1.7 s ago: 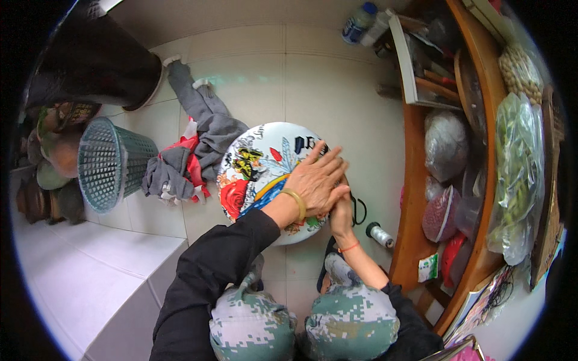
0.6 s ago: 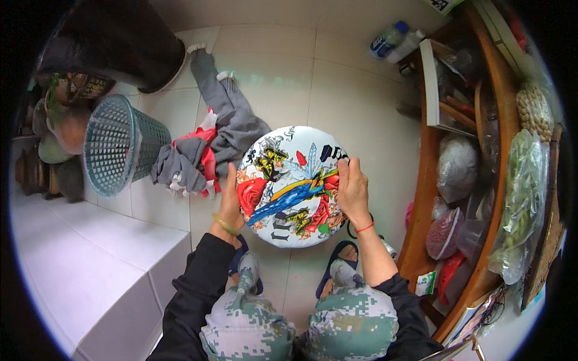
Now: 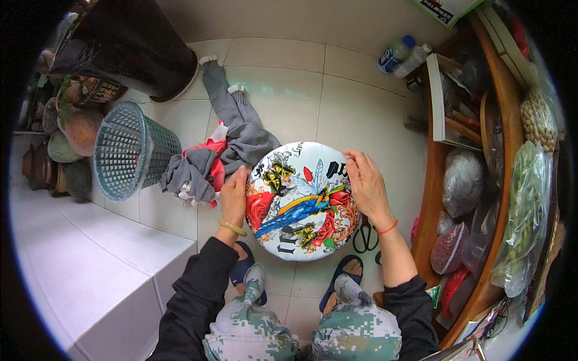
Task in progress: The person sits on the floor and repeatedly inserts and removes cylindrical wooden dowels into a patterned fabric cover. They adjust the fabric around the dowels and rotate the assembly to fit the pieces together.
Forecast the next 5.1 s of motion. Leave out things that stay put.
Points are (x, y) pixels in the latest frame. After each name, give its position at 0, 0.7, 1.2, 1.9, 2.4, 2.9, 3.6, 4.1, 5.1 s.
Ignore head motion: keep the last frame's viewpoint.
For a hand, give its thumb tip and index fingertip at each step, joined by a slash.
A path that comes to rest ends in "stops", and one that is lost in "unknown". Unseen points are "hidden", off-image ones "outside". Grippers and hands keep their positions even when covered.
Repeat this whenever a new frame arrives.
round wooden stool with patterned fabric cover: (303, 201) (304, 204) (301, 212) (300, 214) (301, 206) (304, 216) (294, 218) (305, 181) (303, 179)
left hand: (244, 167)/(256, 171) (283, 151)/(287, 161) (280, 176)/(283, 191) (250, 198)/(257, 205) (264, 173)/(269, 168) (314, 172)/(297, 182) (254, 185)/(252, 201) (239, 174)/(248, 182) (276, 224)/(280, 224)
right hand: (348, 161)/(349, 163) (323, 142)/(320, 149) (317, 168)/(321, 182) (338, 184)/(333, 196) (328, 185)/(326, 184) (326, 207)/(334, 207) (332, 204)/(327, 211) (360, 176)/(352, 177) (335, 221)/(329, 224)

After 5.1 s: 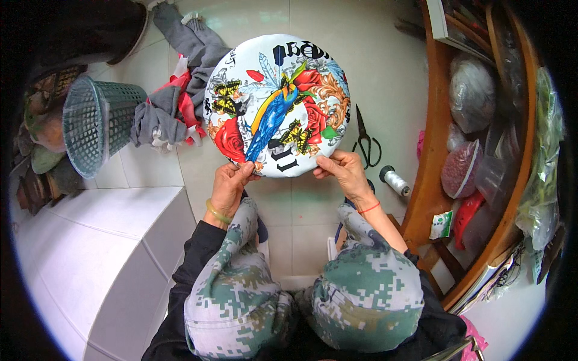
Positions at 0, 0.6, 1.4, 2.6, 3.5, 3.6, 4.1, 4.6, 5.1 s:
round wooden stool with patterned fabric cover: (277, 106) (276, 102) (312, 98) (275, 159) (272, 183) (272, 180) (293, 173) (308, 174) (319, 166)
left hand: (248, 164)/(254, 163) (214, 144)/(237, 126) (303, 138)/(318, 126) (218, 99)/(224, 117) (296, 157)/(257, 176) (312, 137)/(270, 153) (344, 126)/(325, 134) (330, 107)/(312, 124) (344, 87)/(326, 113)
right hand: (321, 158)/(315, 159) (331, 120)/(308, 113) (342, 132)/(327, 115) (311, 201)/(301, 178) (294, 223)/(292, 211) (296, 217)/(293, 202) (349, 155)/(345, 161) (318, 112)/(301, 120) (332, 143)/(329, 135)

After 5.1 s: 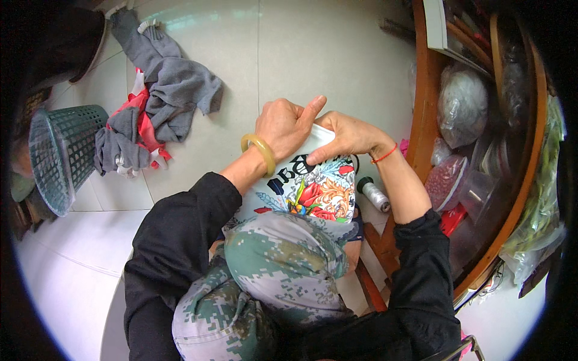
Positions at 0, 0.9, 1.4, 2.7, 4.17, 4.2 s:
round wooden stool with patterned fabric cover: (298, 190) (325, 192) (325, 198) (312, 192) (294, 183) (293, 183)
left hand: (323, 101)/(302, 130) (330, 177)/(299, 174) (333, 178)/(302, 175) (306, 154)/(304, 148) (300, 128)/(284, 137) (300, 128)/(283, 138)
right hand: (312, 165)/(306, 154) (337, 206)/(325, 195) (321, 175)/(318, 161) (329, 152)/(335, 149) (297, 140)/(283, 151) (296, 140)/(283, 152)

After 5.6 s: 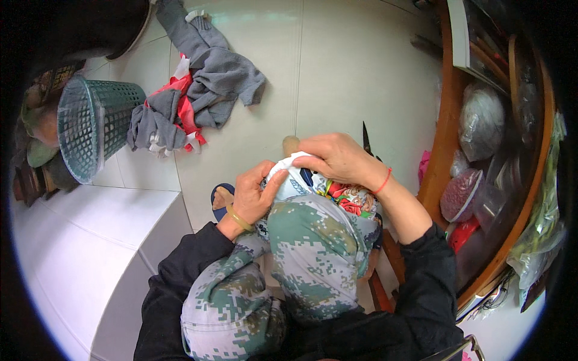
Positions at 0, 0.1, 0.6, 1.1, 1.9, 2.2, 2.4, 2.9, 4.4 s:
round wooden stool with patterned fabric cover: (312, 189) (309, 188) (312, 183) (327, 187) (291, 178) (292, 180) (294, 178) (292, 175) outside
left hand: (281, 174)/(279, 174) (278, 171)/(278, 171) (281, 164)/(274, 170) (292, 166)/(289, 148) (242, 135)/(236, 116) (299, 123)/(276, 124) (284, 121)/(262, 128) (237, 135)/(236, 150) (140, 346)/(107, 316)
right hand: (291, 167)/(302, 160) (296, 163)/(307, 158) (305, 145)/(310, 144) (316, 154)/(325, 155) (342, 138)/(352, 127) (330, 146)/(344, 160) (334, 148)/(344, 155) (344, 163)/(339, 170) (416, 346)/(408, 308)

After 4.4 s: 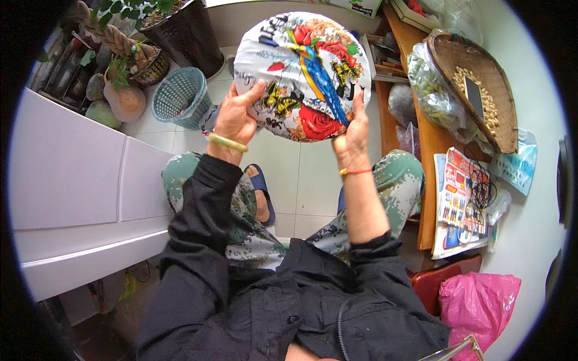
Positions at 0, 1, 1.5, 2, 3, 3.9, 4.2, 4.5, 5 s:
round wooden stool with patterned fabric cover: (303, 78) (309, 179) (301, 217) stops
left hand: (260, 89)/(260, 76) (246, 137)/(249, 142) (304, 189)/(296, 184) (300, 209)/(292, 196) (292, 219)/(286, 185) (291, 217)/(298, 191) (293, 217)/(290, 184) (293, 216)/(288, 197) (293, 220)/(295, 200)
right hand: (357, 94)/(342, 84) (353, 184)/(347, 175) (334, 217)/(328, 209) (333, 188)/(314, 213) (341, 210)/(314, 205) (333, 198)/(306, 196) (320, 202)/(305, 199) (326, 199)/(309, 196) (327, 197)/(313, 205)

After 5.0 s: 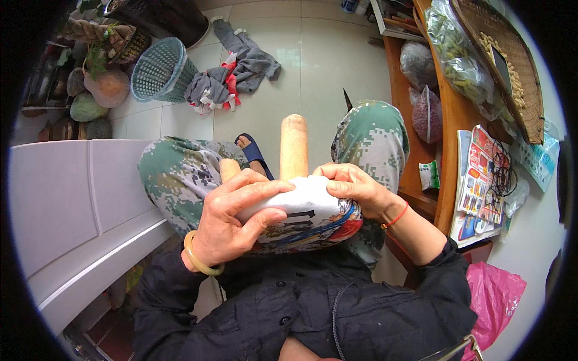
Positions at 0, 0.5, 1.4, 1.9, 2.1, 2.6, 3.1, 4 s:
round wooden stool with patterned fabric cover: (294, 215) (291, 214) (271, 189) (285, 212) (276, 221) (291, 226) (279, 190) (276, 203)
left hand: (283, 216)/(284, 191) (276, 207)/(264, 193) (233, 144)/(233, 139) (265, 153)/(268, 150) (281, 170)/(273, 171) (294, 198)/(287, 183) (224, 145)/(227, 148) (255, 212)/(240, 161)
right hand: (326, 185)/(310, 191) (314, 179)/(296, 194) (331, 178)/(337, 152) (312, 177)/(310, 163) (308, 203)/(310, 180) (322, 208)/(319, 190) (336, 182)/(337, 174) (303, 221)/(339, 172)

